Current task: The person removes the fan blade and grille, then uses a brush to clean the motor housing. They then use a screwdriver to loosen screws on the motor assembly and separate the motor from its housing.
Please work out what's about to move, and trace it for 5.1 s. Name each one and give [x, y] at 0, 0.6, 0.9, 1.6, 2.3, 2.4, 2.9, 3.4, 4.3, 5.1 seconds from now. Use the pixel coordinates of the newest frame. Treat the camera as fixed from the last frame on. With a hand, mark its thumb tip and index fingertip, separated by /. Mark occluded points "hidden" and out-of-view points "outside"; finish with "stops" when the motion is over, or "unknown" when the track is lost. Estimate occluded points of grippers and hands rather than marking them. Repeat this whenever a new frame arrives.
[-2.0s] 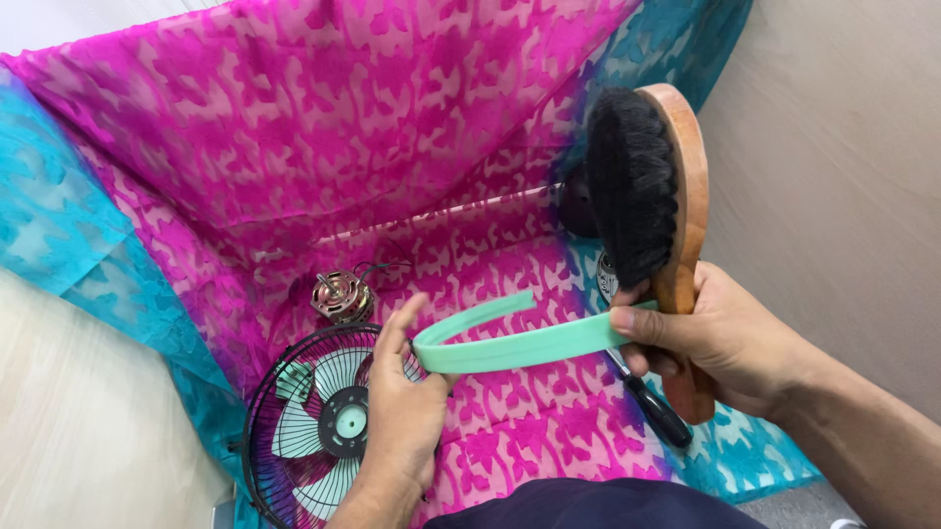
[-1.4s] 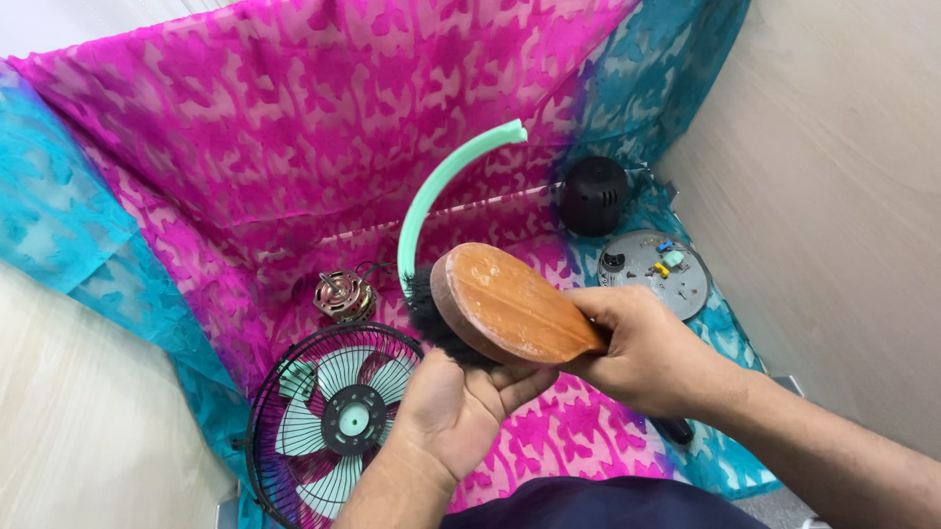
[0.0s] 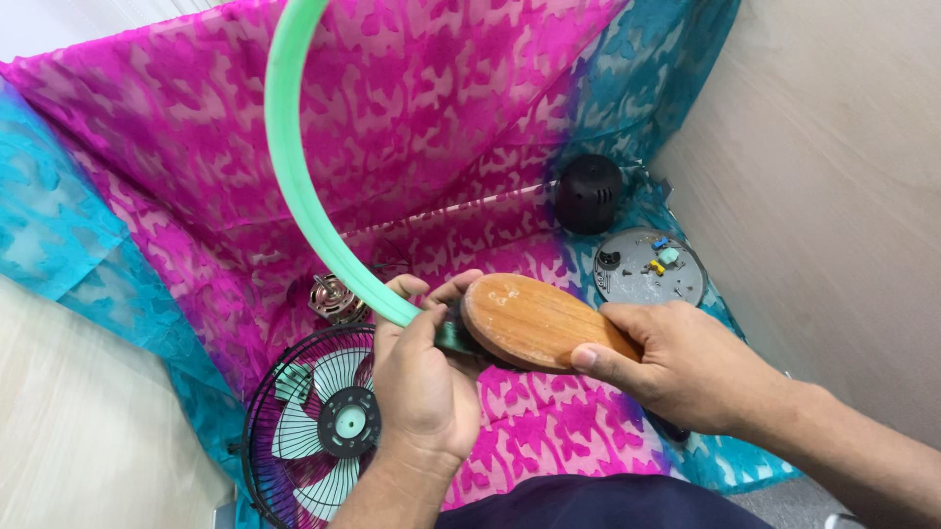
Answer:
mint green curved plastic bracket: [291, 169] [460, 158] [516, 149] [563, 159] [545, 255] [540, 264] [601, 251] [579, 303] [516, 301] [413, 332]
wooden brush with black bristles: [570, 334] [571, 330] [556, 338] [547, 308] [608, 237] [601, 241] [569, 274] [642, 219] [562, 272] [572, 302]
left hand: [433, 306]/[421, 282] [417, 264]/[466, 257] [458, 291]/[512, 293] [482, 333]/[517, 335] [473, 360]/[508, 318] [473, 358]/[508, 320] [488, 365]/[523, 333] [495, 384]/[545, 370] [494, 292]/[513, 287] [405, 301]/[436, 287]
right hand: [568, 355]/[624, 368] [574, 346]/[598, 356] [544, 361]/[596, 365] [535, 330]/[574, 347] [590, 265]/[631, 273] [588, 270]/[628, 275] [565, 298]/[597, 319] [584, 264]/[598, 267] [530, 312]/[538, 314] [556, 325]/[593, 328]

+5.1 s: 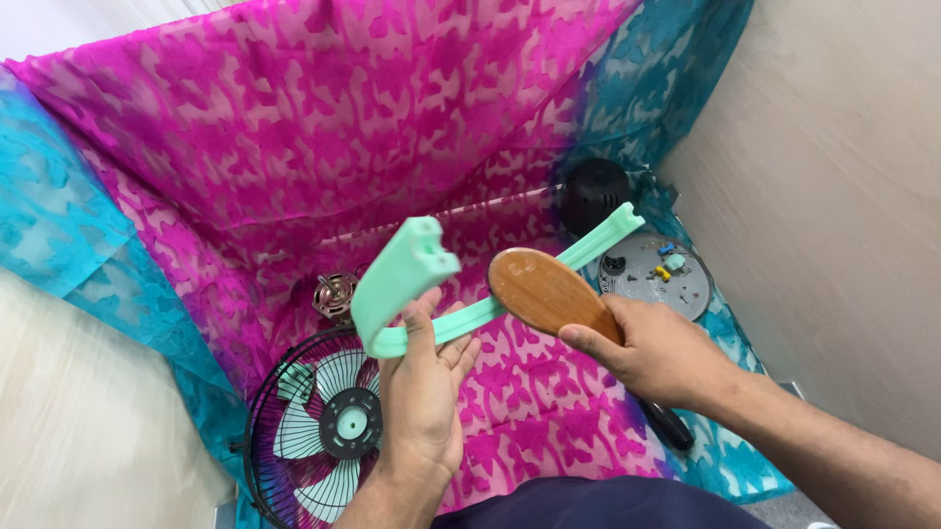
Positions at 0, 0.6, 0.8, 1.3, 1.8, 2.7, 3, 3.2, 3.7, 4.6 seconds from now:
mint green curved plastic bracket: [412, 338] [383, 342] [380, 344] [394, 343] [381, 330] [404, 320] [389, 311] [379, 286] [366, 195] [250, 210]
wooden brush with black bristles: [573, 309] [535, 327] [577, 298] [533, 331] [599, 267] [625, 274] [604, 304] [604, 290] [590, 267] [578, 343]
left hand: [404, 307]/[436, 293] [396, 307]/[424, 281] [393, 303]/[427, 289] [415, 304]/[455, 283] [410, 300]/[444, 316] [434, 318]/[451, 354] [416, 298]/[429, 335] [435, 309]/[434, 298] [492, 328]/[507, 318] [403, 309]/[416, 303]
right hand: [556, 332]/[594, 335] [527, 348]/[560, 371] [560, 324]/[601, 318] [522, 354]/[564, 375] [577, 289]/[614, 314] [602, 320]/[617, 308] [588, 358]/[592, 328] [585, 349]/[590, 321] [559, 332]/[562, 294] [572, 367]/[617, 379]

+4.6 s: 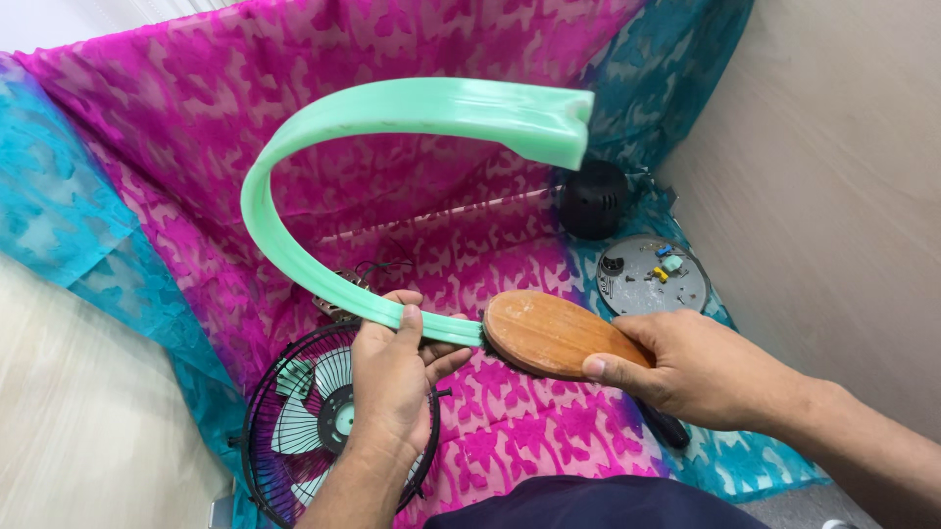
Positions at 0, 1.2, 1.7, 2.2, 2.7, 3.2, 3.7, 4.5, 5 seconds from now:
mint green curved plastic bracket: [256, 206] [404, 206] [370, 185] [437, 230] [381, 202] [403, 209] [453, 239] [386, 209] [397, 192]
wooden brush with black bristles: [581, 342] [555, 352] [574, 338] [542, 347] [605, 321] [569, 329] [545, 345] [568, 324] [544, 343]
left hand: [407, 306]/[419, 301] [428, 307]/[476, 296] [400, 305]/[451, 295] [425, 306]/[474, 285] [393, 301]/[441, 285] [405, 302]/[453, 281] [431, 301]/[481, 282] [401, 305]/[448, 286] [420, 308]/[462, 300]
right hand: [575, 366]/[619, 379] [539, 373]/[596, 400] [558, 359]/[612, 382] [531, 363]/[573, 399] [591, 339]/[641, 378] [556, 351]/[609, 379] [541, 366]/[595, 400] [556, 346]/[610, 374] [539, 365]/[594, 390]

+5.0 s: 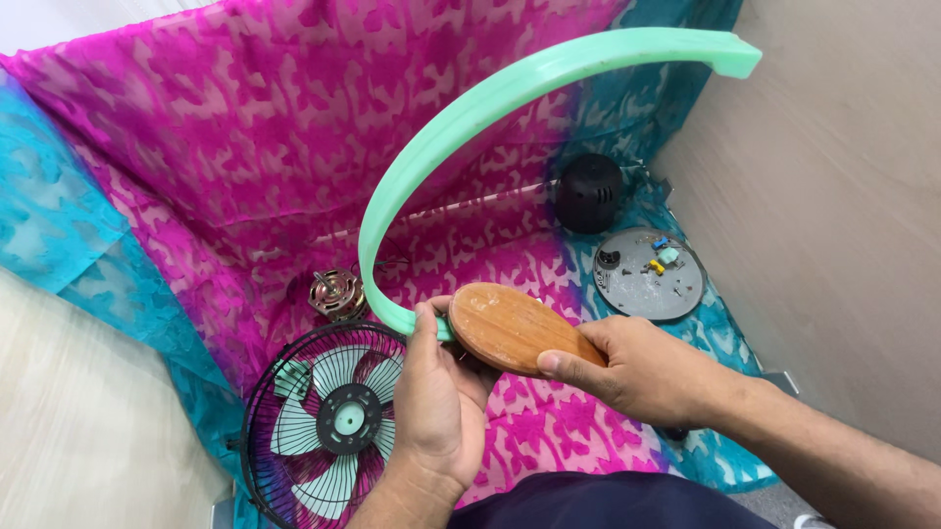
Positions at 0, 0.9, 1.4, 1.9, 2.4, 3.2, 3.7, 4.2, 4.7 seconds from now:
mint green curved plastic bracket: [390, 191] [238, 193] [192, 191] [346, 187] [384, 232] [276, 351] [291, 364] [312, 338] [319, 329]
wooden brush with black bristles: [541, 341] [584, 322] [600, 310] [570, 307] [547, 346] [612, 334] [608, 332] [587, 335] [583, 346]
left hand: [415, 308]/[458, 298] [431, 320]/[441, 308] [411, 323]/[423, 310] [473, 348]/[485, 342] [412, 318]/[417, 299] [301, 411]/[299, 404] [325, 423]/[299, 417] [382, 390]/[338, 354] [458, 403]/[447, 373]
right hand: [536, 363]/[592, 387] [586, 332]/[617, 376] [609, 313]/[627, 357] [555, 355]/[571, 358] [551, 391]/[574, 400] [613, 360]/[614, 365] [610, 366]/[616, 347] [604, 375]/[605, 349] [611, 381]/[598, 354]

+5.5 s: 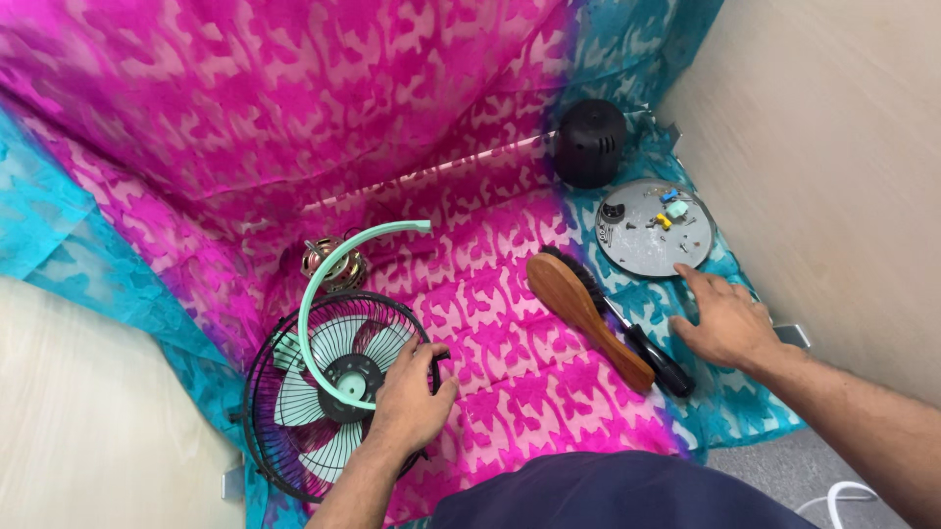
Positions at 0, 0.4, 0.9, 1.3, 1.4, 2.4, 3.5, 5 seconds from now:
wooden brush with black bristles: [585, 313] [585, 313] [585, 313] [585, 313] [585, 313] [585, 313] [589, 307] [593, 364]
black cup-shaped motor housing: [590, 143] [590, 143] [590, 143] [598, 142] [596, 144] [585, 170] [495, 343] [542, 352]
round grey plate holding small parts: [654, 228] [658, 237] [672, 251] stops
left hand: [453, 383]/[440, 348] [452, 383]/[440, 347] [451, 381]/[439, 346] [453, 387]/[443, 345] [452, 387]/[442, 345] [452, 358]/[431, 326] [528, 387]/[457, 297] [561, 404]/[555, 300]
right hand: [676, 324]/[684, 266] [669, 302]/[683, 283] [637, 239]/[649, 200] [587, 173]/[606, 114] [584, 166]/[614, 125] [571, 187]/[620, 116] [608, 339]/[623, 309] [599, 381]/[621, 376]

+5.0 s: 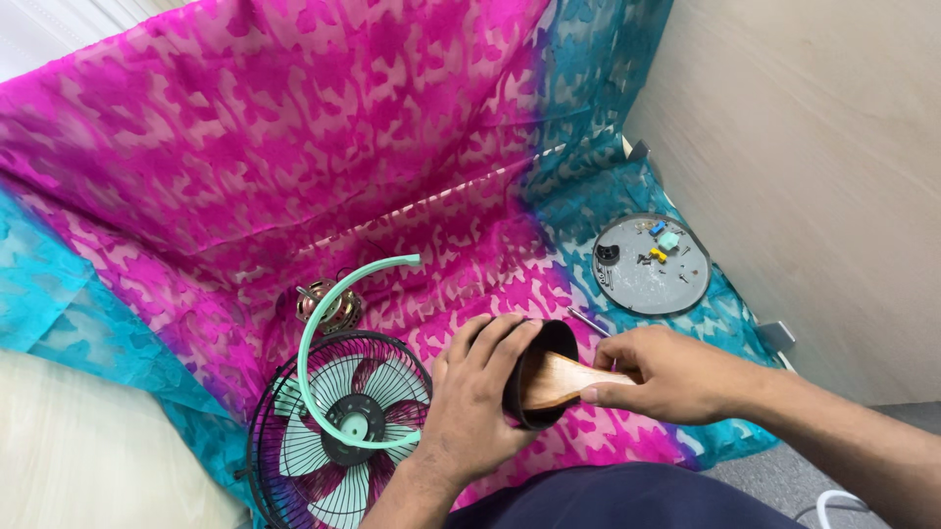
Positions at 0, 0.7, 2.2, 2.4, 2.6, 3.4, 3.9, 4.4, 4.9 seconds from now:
wooden brush with black bristles: [576, 381] [567, 342] [554, 361] [559, 350] [562, 341] [565, 326] [571, 349] [549, 358] [563, 327]
black cup-shaped motor housing: [526, 373] [508, 358] [502, 332] [499, 347] [505, 355] [510, 336] [496, 308] [501, 335] [500, 348]
left hand: [546, 422]/[531, 322] [507, 421]/[513, 298] [505, 385]/[513, 287] [517, 392]/[523, 303] [519, 403]/[519, 305] [536, 386]/[535, 289] [507, 357]/[524, 269] [508, 386]/[528, 287] [528, 395]/[509, 286]
right hand: [580, 397]/[603, 390] [597, 350]/[599, 329] [559, 350]/[609, 394] [560, 358]/[610, 385] [562, 357]/[598, 348] [560, 351]/[575, 330] [565, 323]/[607, 377] [556, 342]/[614, 390] [571, 356]/[607, 328]

